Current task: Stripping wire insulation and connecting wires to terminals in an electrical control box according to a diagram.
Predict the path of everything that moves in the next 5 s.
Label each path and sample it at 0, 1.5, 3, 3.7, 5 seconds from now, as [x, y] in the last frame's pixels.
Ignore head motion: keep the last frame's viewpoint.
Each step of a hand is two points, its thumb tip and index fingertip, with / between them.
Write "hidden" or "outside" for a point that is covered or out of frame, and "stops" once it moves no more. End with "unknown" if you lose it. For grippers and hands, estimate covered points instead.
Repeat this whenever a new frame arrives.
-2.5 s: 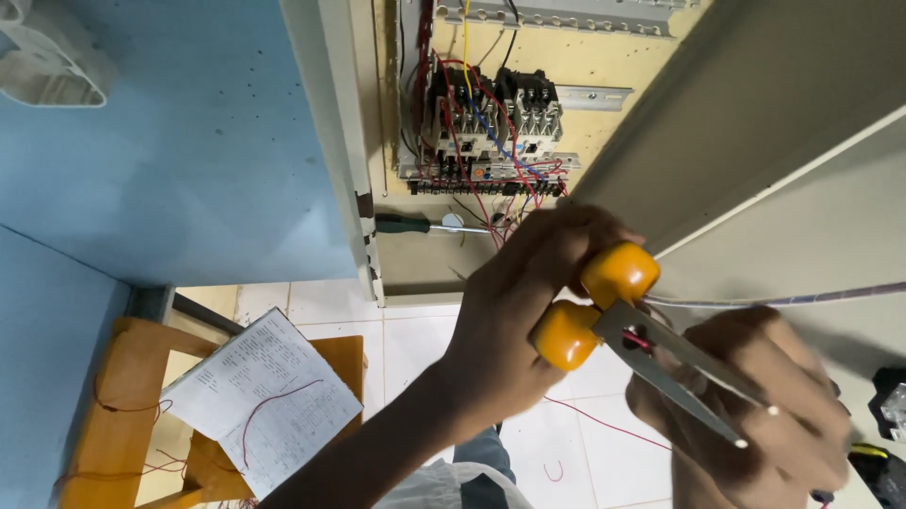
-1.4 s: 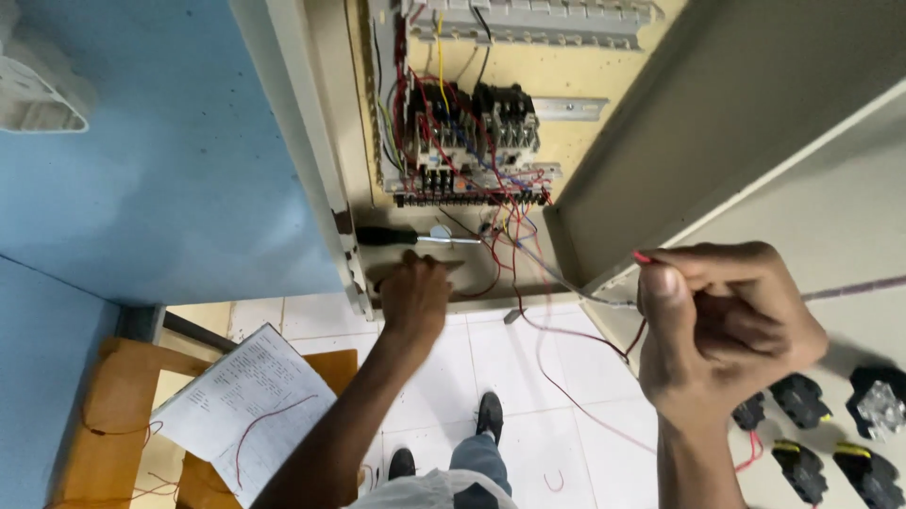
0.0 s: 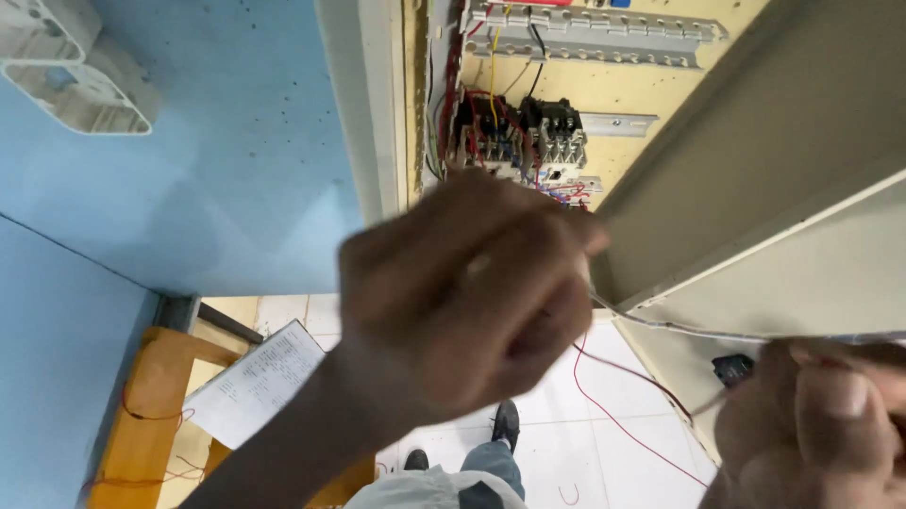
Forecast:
long red wire: [637, 376] [490, 328] [482, 328] [525, 368] [498, 357]
short red wire: hidden hidden hidden [572, 501] [561, 475]
left hand: [532, 225]/[577, 239] [457, 395]/[458, 409] [414, 405]/[416, 401] [592, 485]/[591, 485] [553, 471]/[555, 473]
right hand: [826, 356]/[809, 414] [493, 431]/[498, 448] [503, 322]/[503, 322] outside/[601, 506] [573, 482]/[593, 464]

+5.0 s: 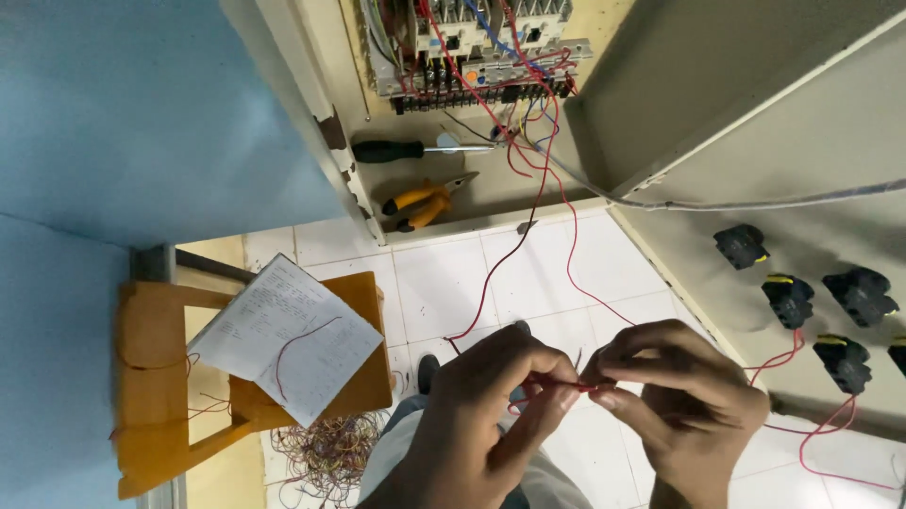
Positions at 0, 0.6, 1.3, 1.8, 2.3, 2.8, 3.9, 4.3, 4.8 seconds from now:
long red wire: [495, 269] [518, 279] [529, 269] [559, 290] [525, 277] [523, 293] [522, 269] [484, 254] [525, 255]
short red wire: [578, 386] [515, 508] [567, 505] outside [600, 358] [532, 504] [522, 494] [531, 316] [572, 489]
left hand: [570, 388]/[572, 388] [615, 415]/[611, 425] [598, 385]/[611, 433] [625, 447]/[622, 457] [602, 421]/[597, 427] [583, 443]/[577, 452] [570, 428]/[557, 441] [551, 373]/[570, 372] [597, 398]/[578, 412]
right hand: [589, 388]/[610, 367] [662, 428]/[638, 404] [644, 406]/[643, 406] [666, 471]/[667, 463] [607, 436]/[608, 443] [620, 465]/[613, 450] [608, 459]/[584, 454] [589, 361]/[588, 352] [616, 404]/[635, 380]

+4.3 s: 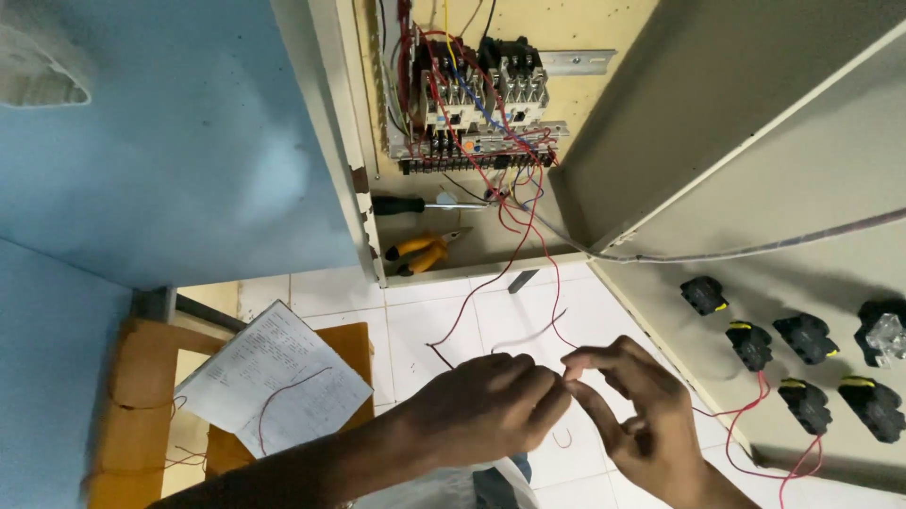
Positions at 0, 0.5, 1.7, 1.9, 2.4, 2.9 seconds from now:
long red wire: [481, 286] [512, 284] [503, 297] [519, 287] [494, 312] [541, 317]
short red wire: [521, 339] [555, 491] [574, 482] [577, 480] hidden hidden
left hand: [539, 389]/[555, 388] [576, 396]/[561, 414] [567, 386]/[575, 397] [604, 408]/[586, 423] [579, 424]/[569, 437] [693, 458]/[690, 454]
right hand: [572, 382]/[570, 372] [594, 412]/[608, 387] [607, 405]/[626, 324] [629, 400]/[649, 385] [602, 431]/[616, 393] [680, 479]/[686, 443]

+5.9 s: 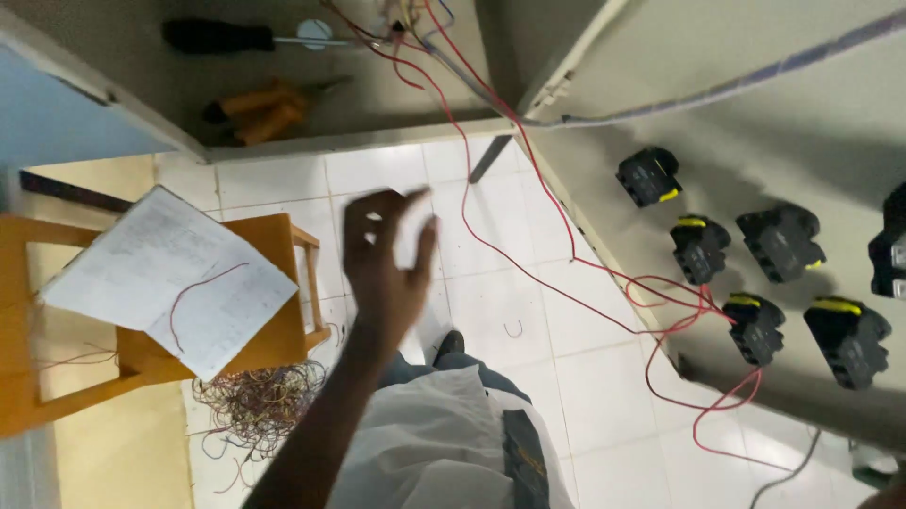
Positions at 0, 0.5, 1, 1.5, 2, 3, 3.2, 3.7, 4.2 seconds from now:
green-handled screwdriver: [266, 38] [263, 38] [394, 217] [580, 472] [637, 447] outside [677, 505] [665, 494] outside
left hand: [434, 217]/[427, 189] [244, 46]/[222, 25] [304, 120]/[228, 107] outside/[540, 445] [594, 473]/[618, 434] outside outside/[643, 472] outside/[640, 471] outside

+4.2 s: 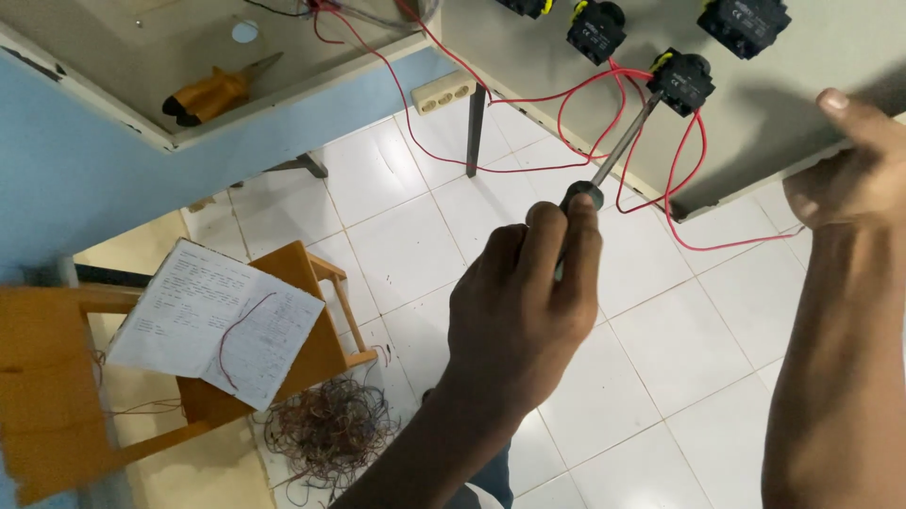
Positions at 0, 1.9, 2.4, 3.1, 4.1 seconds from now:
green-handled screwdriver: [587, 191] [435, 360] [276, 268] [296, 244] [363, 132]
long red wire: [490, 99] [490, 99] [490, 99] [320, 121] [304, 61]
short red wire: [561, 124] [561, 124] [561, 124] [408, 170] [430, 111]
left hand: [565, 201]/[574, 191] [424, 401]/[426, 370] [286, 298]/[266, 279] [307, 270]/[302, 259] [394, 149]/[379, 142]
right hand: [825, 99]/[811, 62] [842, 209]/[838, 182] [423, 178]/[438, 174] [403, 195]/[401, 199] [412, 177]/[394, 171]

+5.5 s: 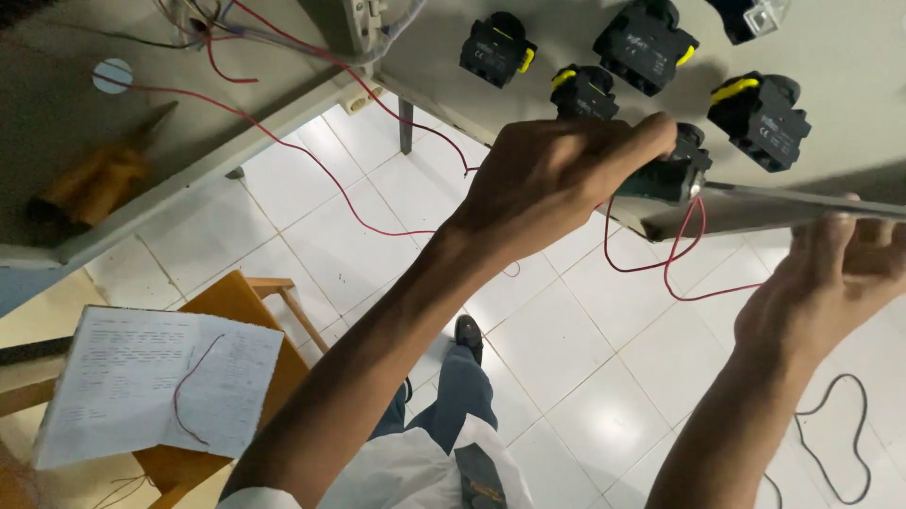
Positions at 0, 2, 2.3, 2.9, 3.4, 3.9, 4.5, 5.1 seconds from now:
green-handled screwdriver: [694, 184] hidden [609, 284] [531, 315] [564, 329] [592, 343] [612, 349] [644, 348]
long red wire: [425, 129] [393, 131] [318, 202] [347, 248] [223, 197] stops
short red wire: [515, 269] hidden hidden hidden [257, 248] stops
left hand: [604, 151]/[651, 149] [607, 109]/[644, 151] [549, 254]/[570, 251] [537, 344]/[504, 322] [563, 390]/[546, 334] [594, 395]/[568, 343] [619, 402]/[585, 348] [597, 427]/[623, 380]
right hand: [835, 205]/[856, 181] [810, 211]/[816, 185] [724, 291]/[740, 286] [486, 299]/[484, 303] [547, 379]/[539, 373] [829, 209]/[808, 152] [836, 168]/[777, 161] [833, 165]/[771, 152]

